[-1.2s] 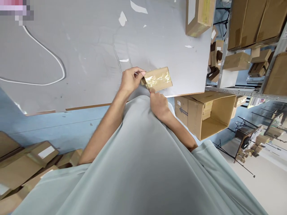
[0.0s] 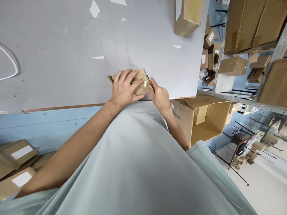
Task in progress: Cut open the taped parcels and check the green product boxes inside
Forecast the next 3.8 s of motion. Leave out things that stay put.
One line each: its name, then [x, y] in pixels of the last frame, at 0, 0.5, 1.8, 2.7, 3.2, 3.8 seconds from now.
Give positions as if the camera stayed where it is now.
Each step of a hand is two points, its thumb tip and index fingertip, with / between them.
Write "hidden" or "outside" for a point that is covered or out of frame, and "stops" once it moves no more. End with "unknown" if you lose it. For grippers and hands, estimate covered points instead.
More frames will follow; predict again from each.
small taped cardboard parcel: [134, 83] [133, 83] [134, 83] [137, 86] [133, 86] [114, 87]
red and black utility knife: [151, 84] [151, 84] [150, 85] [153, 92] [158, 96] [143, 91]
left hand: [148, 93]/[145, 81] [147, 92]/[144, 80] [147, 90]/[147, 80] [149, 95]/[150, 84] [140, 98]/[142, 84] [104, 98]/[91, 84]
right hand: [150, 86]/[150, 78] [148, 85]/[150, 78] [146, 88]/[152, 79] [153, 95]/[153, 92] [155, 96]/[154, 94] [136, 82]/[140, 90]

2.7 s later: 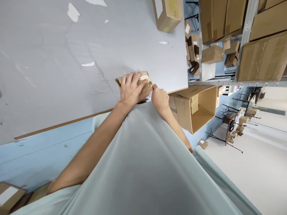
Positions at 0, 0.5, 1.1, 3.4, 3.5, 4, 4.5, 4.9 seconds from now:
small taped cardboard parcel: [137, 84] [134, 85] [116, 90] [119, 88] [118, 90] [133, 84] [136, 83] [137, 80]
red and black utility knife: [153, 87] [159, 89] [143, 89] [157, 77] [152, 85] [151, 78] [152, 79] [134, 91]
left hand: [151, 91]/[149, 80] [143, 95]/[142, 81] [110, 101]/[92, 90] [112, 98]/[90, 81] [110, 98]/[87, 82] [121, 95]/[108, 78] [123, 81]/[122, 78] [123, 80]/[122, 76]
right hand: [155, 90]/[153, 87] [157, 90]/[155, 89] [135, 81]/[139, 88] [153, 77]/[154, 83] [146, 79]/[148, 86] [148, 78]/[145, 78] [151, 80]/[152, 75] [133, 92]/[132, 91]

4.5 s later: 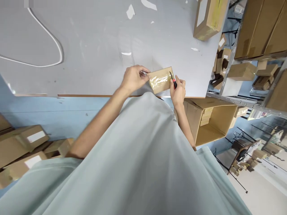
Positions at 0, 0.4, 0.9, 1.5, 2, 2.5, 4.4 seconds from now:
red and black utility knife: [174, 80] [154, 86] [152, 83] [150, 82] [152, 88] [154, 94] hidden
left hand: [148, 75]/[149, 72] [149, 74]/[149, 71] [148, 74]/[149, 70] [148, 73]/[149, 70] [148, 76]/[151, 74] [148, 73]/[150, 72] [172, 91]/[173, 81]
right hand: [172, 80]/[174, 76] [153, 87]/[152, 85] [152, 86]/[151, 83] [152, 86]/[152, 84] unknown

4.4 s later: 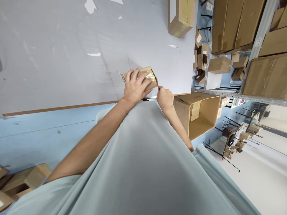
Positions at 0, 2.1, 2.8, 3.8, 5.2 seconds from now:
small taped cardboard parcel: [143, 79] [121, 77] [118, 73] [123, 78] [127, 81]
green product box with pink picture: hidden [120, 73] [120, 73] [127, 73] [132, 70]

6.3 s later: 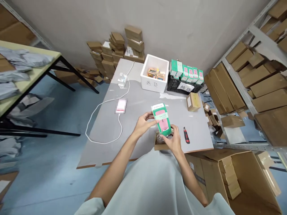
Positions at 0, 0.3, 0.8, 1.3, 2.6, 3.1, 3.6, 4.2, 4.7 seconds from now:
green product box with pink picture: [161, 119] [161, 113] [164, 110] [163, 119] [167, 125] [158, 126] [153, 128] [162, 124] [179, 126]
left hand: [161, 121]/[156, 114] [155, 121]/[152, 112] [156, 124]/[150, 115] [161, 122]/[155, 108] [161, 110]/[158, 107] [159, 117]/[154, 111] [147, 117]/[147, 111] [165, 118]/[157, 109] [176, 116]/[172, 113]
right hand: [162, 133]/[167, 125] [156, 128]/[166, 117] [172, 119]/[180, 107] [178, 122]/[175, 118] [173, 137]/[169, 132] [168, 140]/[165, 130] [159, 140]/[154, 140] [158, 142]/[167, 126] [187, 138]/[180, 130]

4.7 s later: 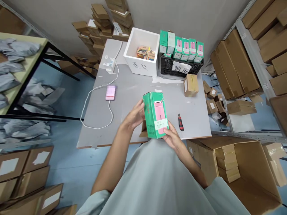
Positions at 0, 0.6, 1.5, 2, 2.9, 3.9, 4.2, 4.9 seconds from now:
green product box with pink picture: [156, 115] [160, 113] [159, 119] [159, 115] [168, 111] [174, 117] [169, 119] [170, 121]
left hand: [147, 103]/[149, 99] [159, 104]/[151, 97] [156, 105]/[155, 101] [161, 106]/[153, 98] [167, 128]/[160, 116] [163, 125]/[159, 112] [172, 116]/[169, 108] unknown
right hand: [161, 129]/[159, 119] [164, 130]/[169, 115] [168, 132]/[163, 119] [162, 129]/[167, 115] [179, 111]/[182, 94] [186, 110]/[184, 108] [171, 120]/[167, 123] [181, 111]/[179, 112]

